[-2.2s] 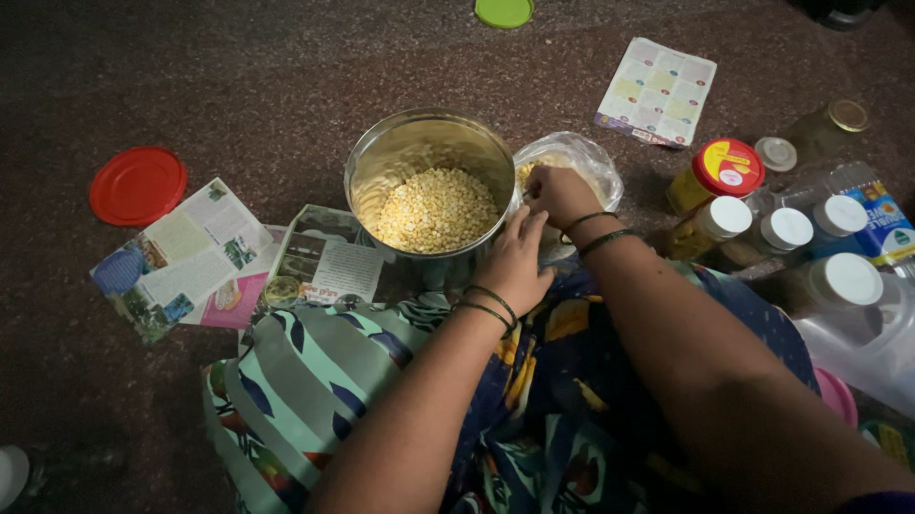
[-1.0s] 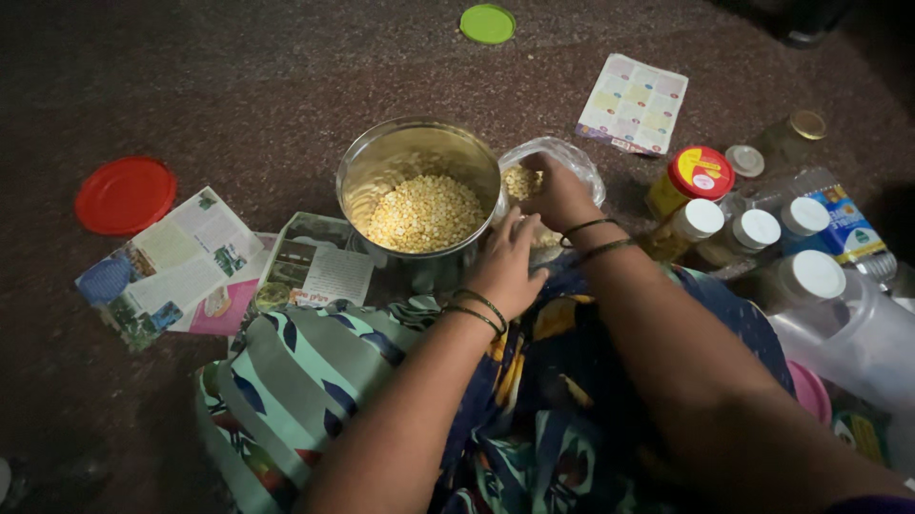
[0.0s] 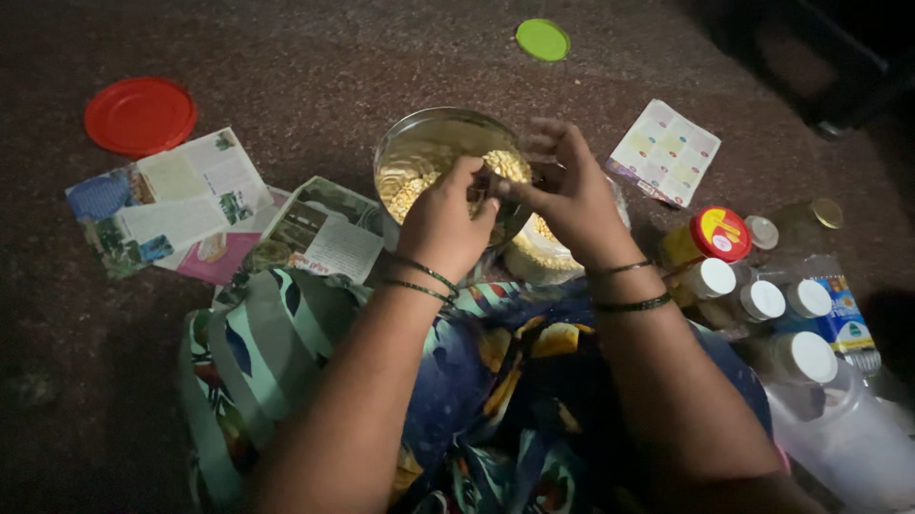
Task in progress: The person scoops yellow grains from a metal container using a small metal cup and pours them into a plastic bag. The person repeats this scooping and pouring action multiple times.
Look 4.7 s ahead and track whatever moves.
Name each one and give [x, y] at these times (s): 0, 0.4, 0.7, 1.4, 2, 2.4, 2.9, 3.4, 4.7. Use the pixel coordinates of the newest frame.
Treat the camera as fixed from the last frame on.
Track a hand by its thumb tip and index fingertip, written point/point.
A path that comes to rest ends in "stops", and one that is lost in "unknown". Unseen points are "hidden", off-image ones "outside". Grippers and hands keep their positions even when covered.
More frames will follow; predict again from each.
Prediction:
small steel cup: [500, 174] [485, 188] [479, 190] [535, 171] [552, 217] [550, 205] [551, 203] [557, 197] [480, 189]
left hand: [496, 200]/[481, 164] [471, 187]/[451, 168] [465, 186]/[446, 177] [520, 201]/[506, 152] [551, 294]/[556, 240] [547, 292]/[555, 237] [552, 295]/[556, 245] [570, 289]/[574, 242] [459, 181]/[433, 154]
right hand: [503, 190]/[530, 124] [490, 165]/[508, 126] [486, 158]/[495, 135] [547, 140]/[536, 138] [549, 223]/[553, 211] [545, 215]/[548, 212] [542, 218]/[550, 184] [548, 218]/[566, 177] [477, 172]/[492, 119]

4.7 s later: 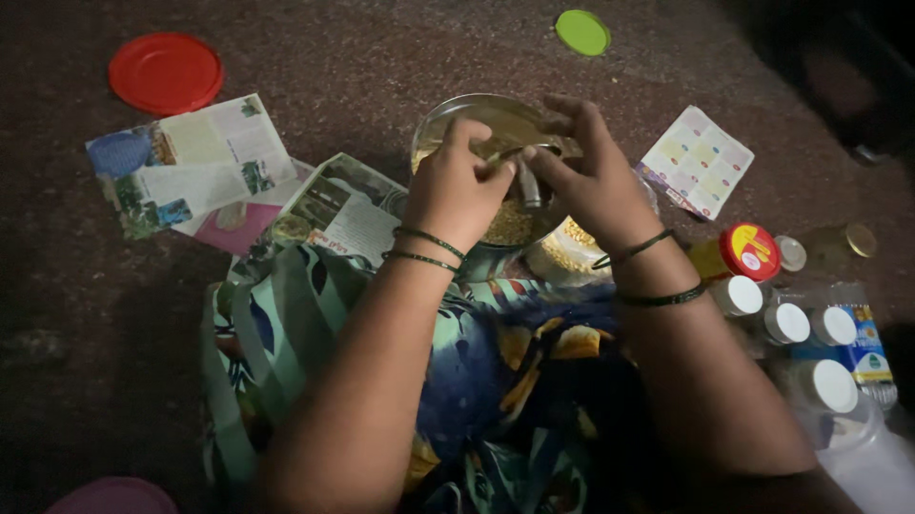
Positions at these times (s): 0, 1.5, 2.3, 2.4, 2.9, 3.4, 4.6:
small steel cup: [530, 176] [604, 211] [578, 192] [577, 194] [589, 189] [638, 170] [539, 178]
left hand: [511, 165]/[485, 135] [606, 293]/[615, 243] [570, 297]/[581, 245] [572, 298]/[584, 245] [592, 288]/[602, 238] [610, 241]/[611, 180] [527, 192]/[513, 179]
right hand: [531, 157]/[551, 104] [606, 214]/[606, 202] [570, 214]/[592, 179] [568, 213]/[588, 172] [579, 206]/[602, 172] [613, 189]/[654, 136] [546, 174]/[581, 113]

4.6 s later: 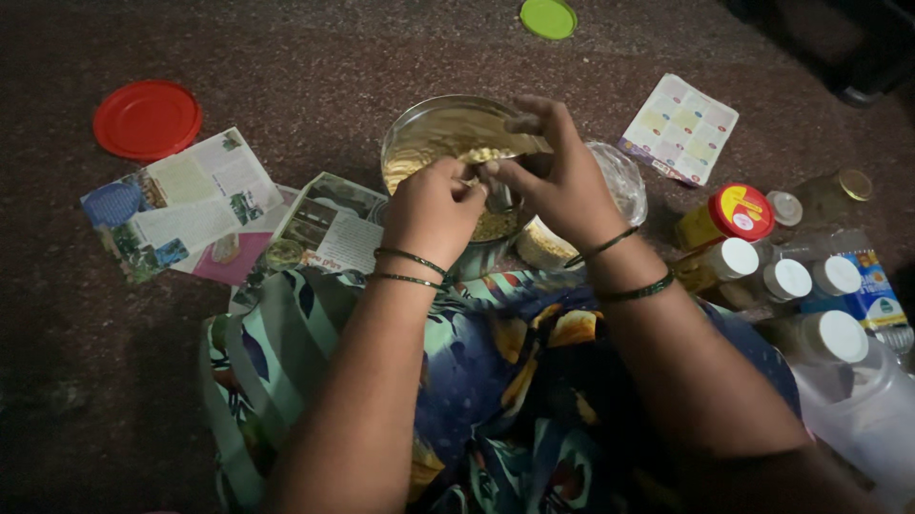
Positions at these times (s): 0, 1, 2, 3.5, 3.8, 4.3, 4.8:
small steel cup: [490, 174] [496, 181] [589, 193] [551, 186] [564, 181] [575, 160] [524, 170]
left hand: [481, 190]/[467, 179] [480, 172]/[459, 173] [580, 284]/[580, 231] [557, 283]/[559, 231] [577, 264]/[587, 220] [549, 210]/[538, 161] [513, 196]/[496, 171]
right hand: [494, 170]/[521, 105] [494, 140]/[502, 117] [592, 201]/[597, 184] [543, 206]/[558, 167] [566, 197]/[575, 156] [563, 188]/[581, 122] [522, 183]/[553, 118]

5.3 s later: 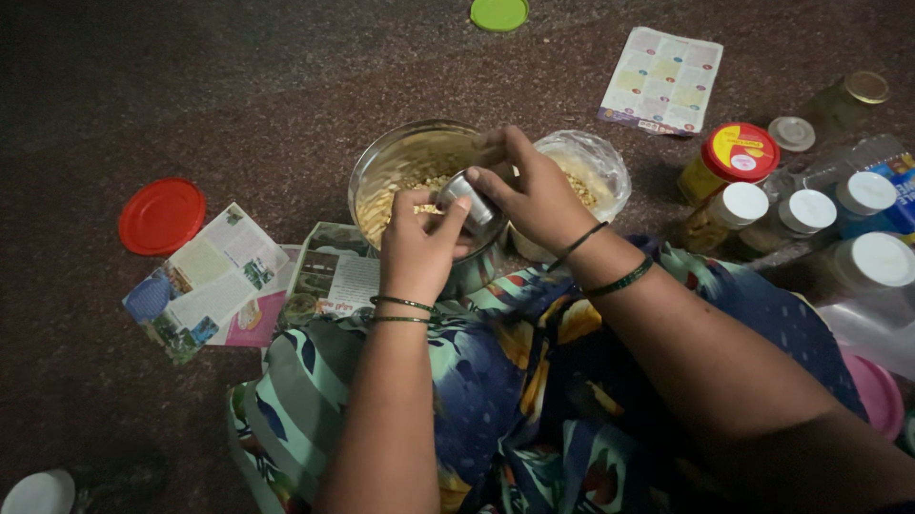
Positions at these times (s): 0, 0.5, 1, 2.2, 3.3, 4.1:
small steel cup: [470, 203] [464, 200] [501, 178] [525, 180] [532, 177] [469, 170]
left hand: [463, 202]/[440, 199] [439, 195]/[434, 202] [492, 206]/[468, 174] [554, 283]/[521, 226] [557, 282]/[537, 218] [468, 230]/[427, 175]
right hand: [472, 178]/[480, 152] [475, 175]/[477, 174] [512, 160]/[505, 138] [533, 201]/[532, 203] [525, 202]/[539, 154] [461, 200]/[470, 125]

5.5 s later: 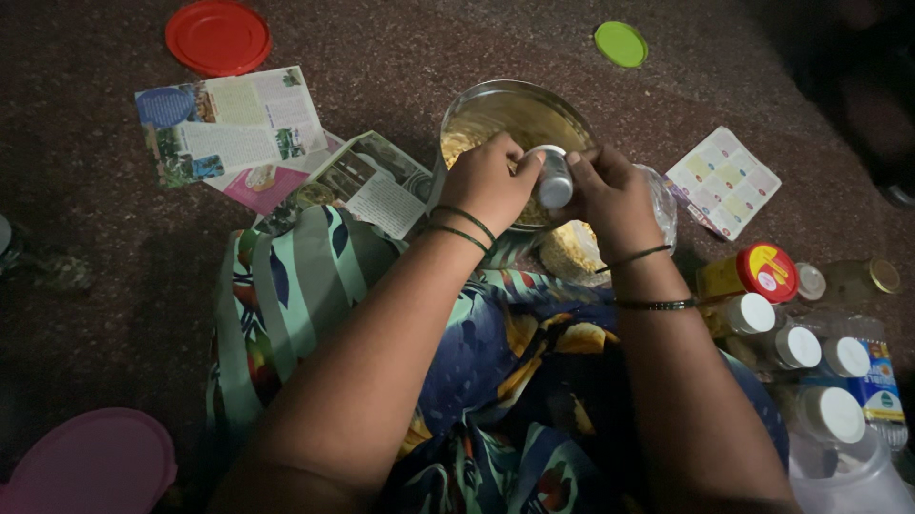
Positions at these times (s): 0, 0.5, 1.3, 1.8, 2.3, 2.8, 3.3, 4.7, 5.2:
small steel cup: [550, 177] [621, 183] [602, 202] [594, 210] [597, 205] [609, 203] [663, 187] [592, 176] [677, 203]
left hand: [540, 158]/[518, 161] [595, 198]/[588, 153] [589, 294]/[584, 225] [586, 294]/[582, 228] [584, 292]/[578, 228] [588, 296]/[587, 227] [652, 270]/[666, 205] [583, 166]/[570, 156] [648, 279]/[656, 227]
right hand: [574, 155]/[569, 166] [626, 160]/[622, 149] [590, 230]/[595, 220] [590, 218]/[589, 211] [577, 212]/[598, 183] [586, 215]/[617, 181] [642, 204]/[680, 164] [624, 163]/[608, 170] [681, 188]/[684, 177]

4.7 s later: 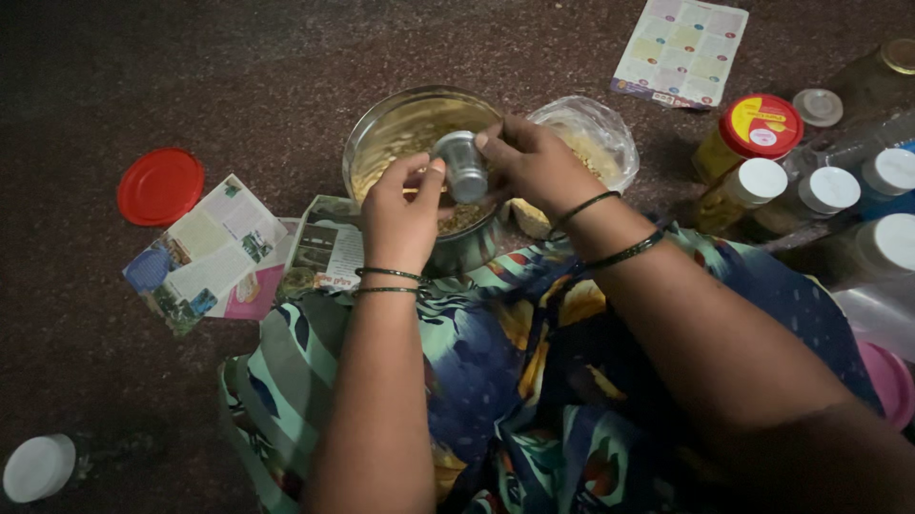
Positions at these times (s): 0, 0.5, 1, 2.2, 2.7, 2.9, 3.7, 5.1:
small steel cup: [462, 166] [582, 135] hidden [529, 155] [567, 123] [550, 113] [442, 182] hidden
left hand: [441, 164]/[434, 157] [574, 231]/[556, 178] [554, 254]/[529, 195] [553, 249]/[523, 194] [579, 241]/[564, 181] [540, 217]/[522, 158] [425, 177]/[410, 164] [550, 267]/[527, 229]
right hand: [481, 139]/[480, 149] [572, 121]/[579, 105] [538, 178]/[540, 169] [521, 175]/[528, 133] [556, 147]/[570, 94] [540, 144]/[553, 70] [453, 154]/[457, 132] [540, 188]/[537, 176]

